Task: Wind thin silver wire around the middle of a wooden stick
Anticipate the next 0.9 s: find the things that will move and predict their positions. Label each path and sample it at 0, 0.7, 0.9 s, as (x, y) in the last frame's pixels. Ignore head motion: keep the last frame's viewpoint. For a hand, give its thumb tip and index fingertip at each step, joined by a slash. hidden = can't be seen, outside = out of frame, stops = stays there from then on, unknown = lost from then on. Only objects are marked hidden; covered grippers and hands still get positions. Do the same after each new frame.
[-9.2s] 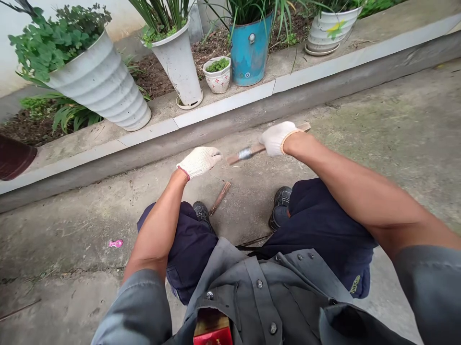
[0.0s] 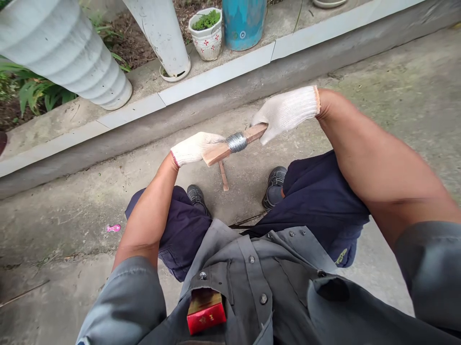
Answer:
wooden stick with wire coil: (246, 137) (236, 136) (234, 129)
short thin wooden stick: (223, 174) (235, 180) (240, 185)
thin silver wire: (236, 143) (224, 142) (222, 131)
left hand: (224, 151)/(227, 151) (242, 190)/(232, 181) (238, 206)/(239, 196)
right hand: (255, 132)/(265, 130) (250, 145)/(250, 136) (246, 140)/(253, 131)

